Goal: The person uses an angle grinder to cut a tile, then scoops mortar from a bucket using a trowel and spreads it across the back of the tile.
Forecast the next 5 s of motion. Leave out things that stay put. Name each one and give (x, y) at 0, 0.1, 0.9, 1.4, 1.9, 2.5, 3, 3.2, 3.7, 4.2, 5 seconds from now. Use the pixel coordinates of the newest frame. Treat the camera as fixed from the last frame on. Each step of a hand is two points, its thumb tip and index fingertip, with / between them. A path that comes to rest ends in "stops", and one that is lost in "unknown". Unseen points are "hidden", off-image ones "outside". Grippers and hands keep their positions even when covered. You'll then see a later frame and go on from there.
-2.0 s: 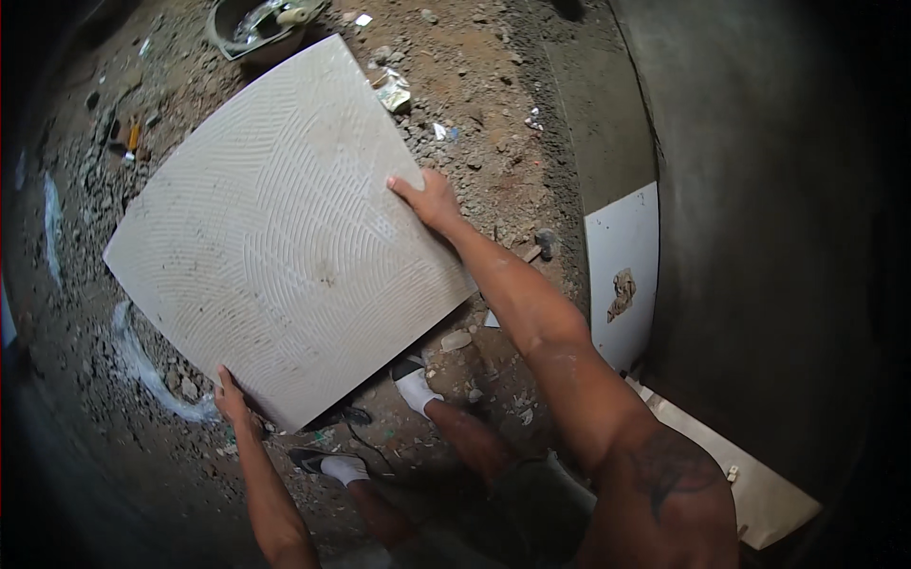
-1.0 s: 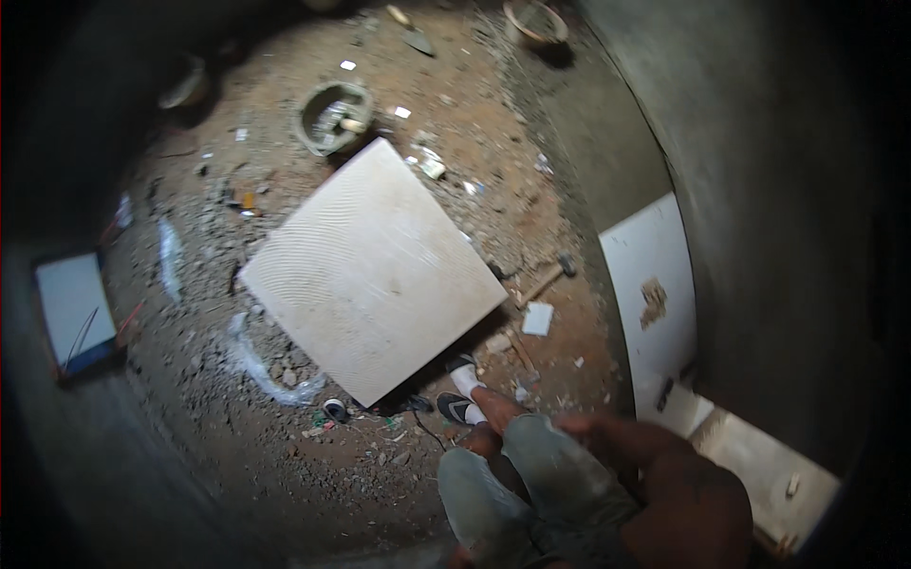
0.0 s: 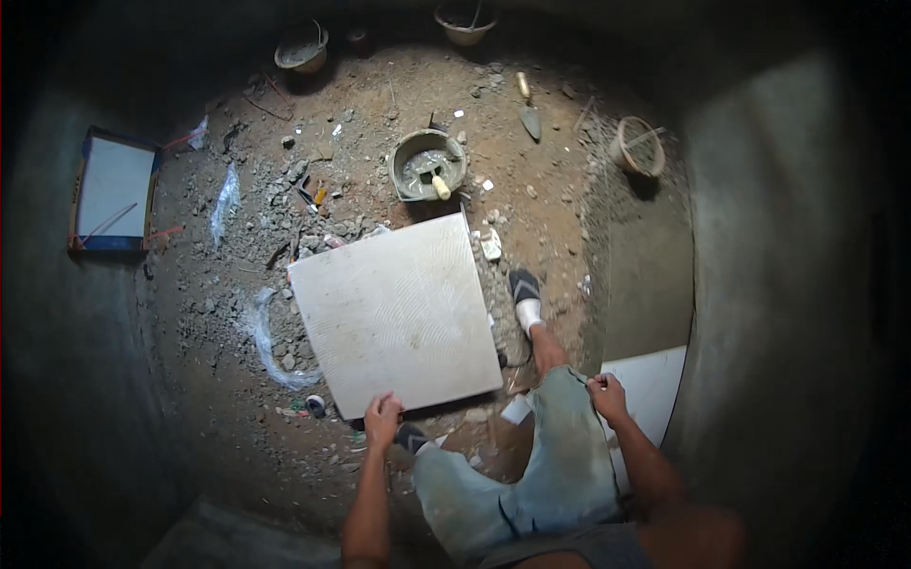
mortar-coated bucket: (427, 166) (427, 166) (426, 167) (447, 162) (438, 227) (346, 513) (416, 502) (452, 484) (452, 455) (434, 442) (427, 440)
mortar-coated trowel with pale handle: (436, 181) (436, 181) (435, 167) (454, 148) (485, 226) (349, 517) (426, 510) (457, 493) (461, 448) (454, 443) (471, 447)
left hand: (398, 395)/(393, 389) (414, 327)/(410, 324) (418, 190)/(418, 197) (440, 164)/(430, 155) (424, 264)/(395, 240) (338, 531)/(329, 521) (394, 520)/(383, 507) (425, 496)/(421, 484) (436, 453)/(437, 443) (414, 444)/(406, 434) (392, 440)/(401, 437)
right hand: (588, 372)/(597, 371) (579, 310)/(587, 308) (438, 185)/(442, 168) (463, 155)/(476, 150) (501, 214)/(500, 191) (374, 529)/(383, 514) (456, 521)/(461, 504) (471, 508)/(480, 492) (468, 459)/(479, 447) (468, 455)/(473, 444) (482, 467)/(492, 463)

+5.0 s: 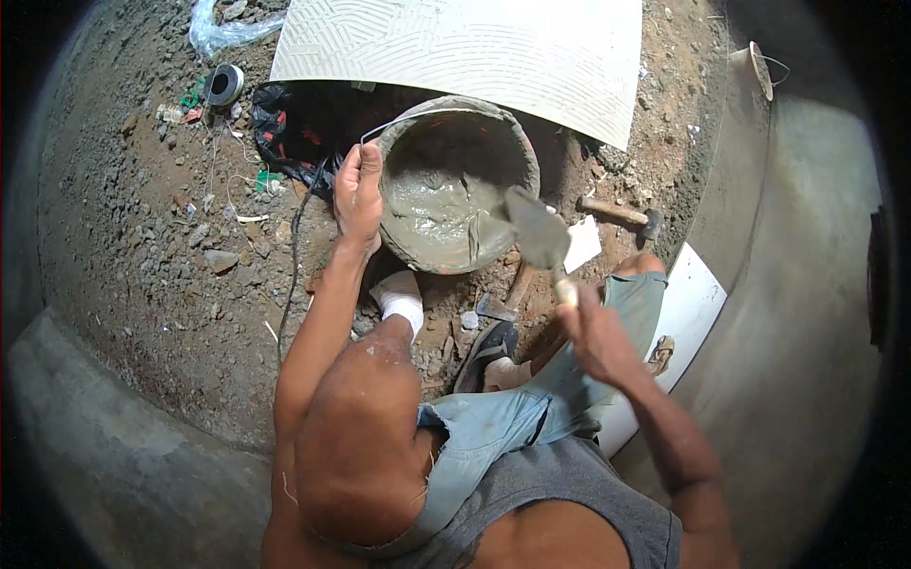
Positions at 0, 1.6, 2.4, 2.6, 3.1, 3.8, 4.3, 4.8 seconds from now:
mortar-coated bucket: (453, 185) (463, 185) (471, 176) (466, 176) (463, 186) (454, 184) (455, 180) (448, 179)
mortar-coated trowel with pale handle: (545, 245) (455, 175) (492, 145) (452, 171) (513, 198) (476, 186) (470, 186) (473, 203)
left hand: (369, 142)/(387, 159) (382, 140)/(382, 136) (423, 120)/(431, 126) (400, 137)/(411, 131) (392, 155)/(404, 167) (373, 159)/(386, 153) (374, 156)/(389, 162) (359, 156)/(371, 156)
right hand: (561, 304)/(577, 302) (481, 157)/(469, 172) (522, 155)/(533, 160) (487, 214)/(479, 185) (528, 208)/(534, 203) (507, 192)/(485, 210) (487, 222)/(497, 224) (502, 222)/(510, 202)

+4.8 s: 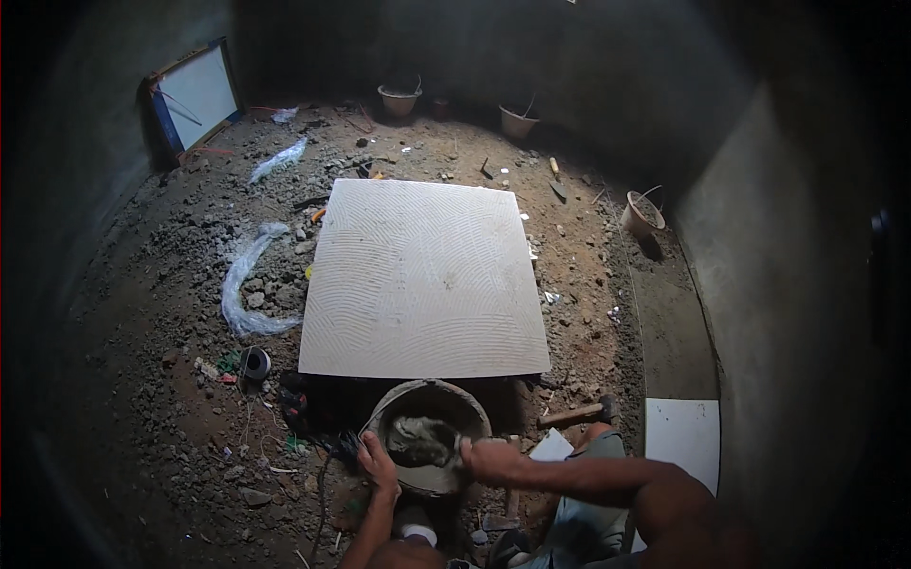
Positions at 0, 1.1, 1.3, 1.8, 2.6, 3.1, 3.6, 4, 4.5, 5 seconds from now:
mortar-coated trowel with pale handle: (447, 448) (466, 439) (468, 456) (429, 445) (455, 425) (441, 445) (458, 462) (454, 461) (441, 472) (448, 481)
left hand: (363, 428)/(371, 428) (367, 436)/(376, 437) (370, 439)/(379, 438) (372, 430)/(384, 428) (370, 429)/(381, 434) (370, 430)/(380, 434) (368, 432)/(380, 439) (368, 433)/(379, 438) (382, 442)/(389, 438) (375, 447)/(381, 437)
right hand: (469, 455)/(473, 441) (490, 444)/(496, 439) (489, 463)/(497, 464) (452, 447)/(447, 457) (494, 445)/(481, 430) (476, 454)/(463, 444) (490, 458)/(487, 447) (490, 460)/(485, 451) (455, 480)/(467, 476) (472, 490)/(468, 487)

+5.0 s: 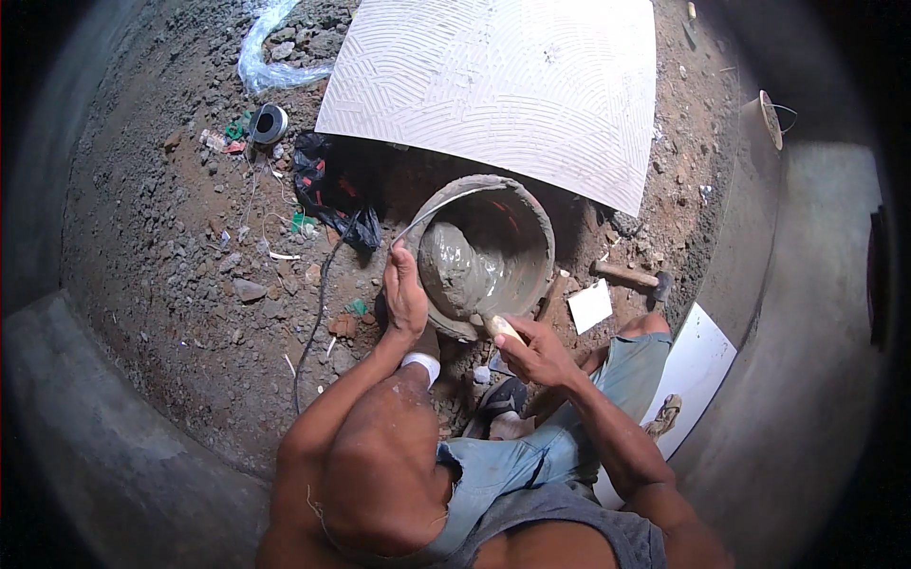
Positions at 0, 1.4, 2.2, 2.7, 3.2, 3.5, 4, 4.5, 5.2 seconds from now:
mortar-coated bucket: (478, 256) (461, 244) (472, 252) (482, 254) (483, 256) (489, 259) (495, 264) (488, 259) (478, 260)
mortar-coated trowel with pale handle: (475, 310) (544, 16) (546, 187) (512, 248) (474, 259) (527, 227) (509, 296) (479, 304) (564, 3)
left hand: (397, 246)/(408, 230) (377, 204)/(388, 221) (397, 206)/(401, 226) (408, 204)/(412, 222) (419, 205)/(419, 225) (434, 214)/(434, 230) (450, 226)/(453, 237) (415, 222)/(429, 233) (426, 273)/(426, 234)
right hand: (500, 334)/(494, 324) (559, 59)/(580, 46) (592, 256)/(581, 237) (546, 276)/(548, 255) (517, 289)/(518, 266) (564, 273)/(557, 244) (520, 308)/(537, 299) (512, 319)/(522, 334) (575, 58)/(596, 53)

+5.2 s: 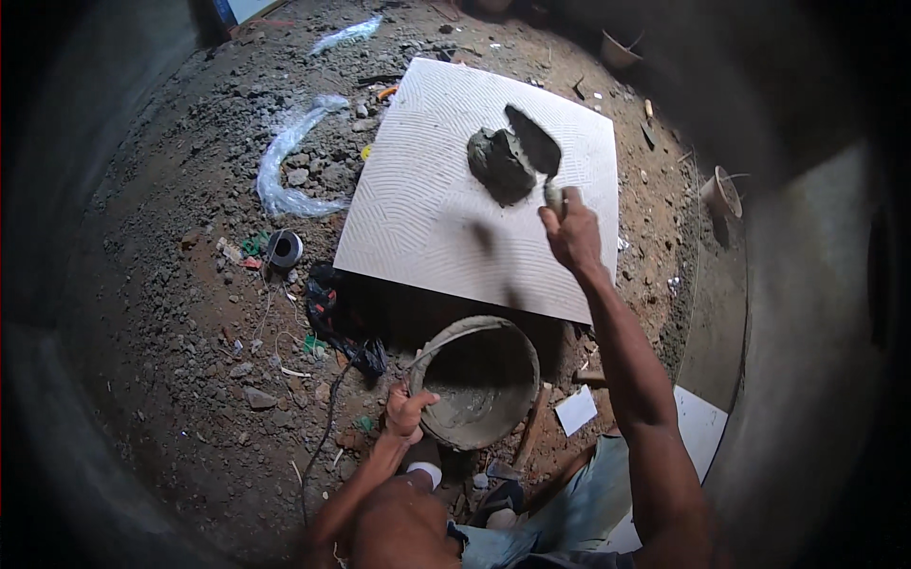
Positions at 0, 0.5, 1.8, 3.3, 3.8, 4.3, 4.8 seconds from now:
mortar-coated bucket: (474, 381) (365, 377) (224, 337) stops
mortar-coated trowel with pale handle: (539, 154) (551, 152) (577, 223) (603, 187) (525, 171) (549, 171) (519, 130)
left hand: (430, 393)/(429, 361) (306, 420)/(304, 386) (453, 399)/(445, 390) (426, 217)/(428, 200) (375, 218)/(352, 222) stops
right hand: (549, 204)/(565, 195) (551, 210)/(567, 197) (585, 280)/(593, 264) (629, 228)/(646, 223) (550, 191)/(568, 191) (573, 185)/(585, 210) (535, 137)/(532, 165)

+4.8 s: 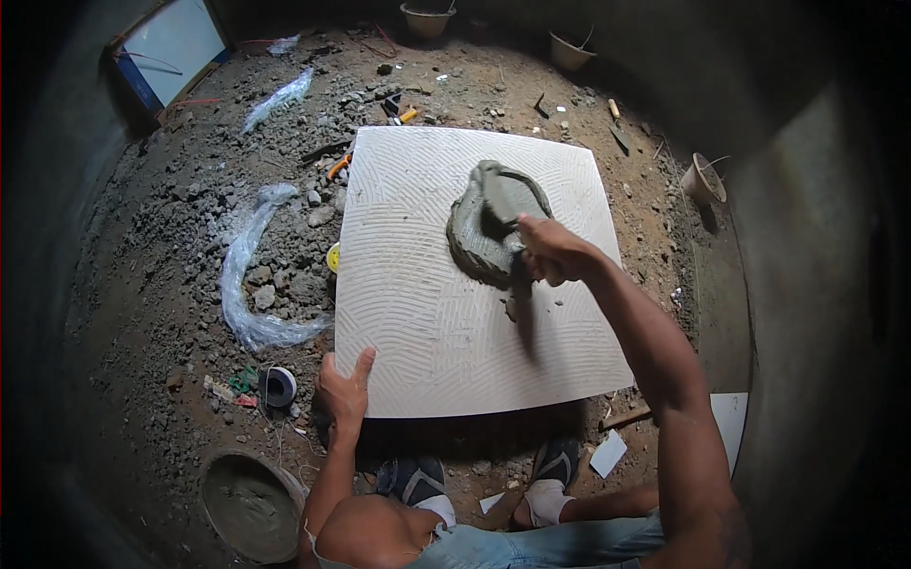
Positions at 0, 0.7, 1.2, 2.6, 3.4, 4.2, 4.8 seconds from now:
mortar-coated trowel with pale handle: (504, 203) (546, 239) (555, 228) (421, 176) (425, 156) (392, 350) (432, 346)
left hand: (373, 348)/(348, 355) (371, 346)/(349, 352) (371, 345)/(348, 354) (346, 360)/(343, 356) (344, 360)/(338, 354) (311, 352)/(345, 347) (316, 352)/(345, 348)
right hand: (524, 209)/(526, 242) (558, 261)/(574, 264) (574, 233)/(577, 264) (451, 181)/(469, 172) (450, 149)/(477, 172) (422, 366)/(454, 359) (483, 339)/(487, 314)

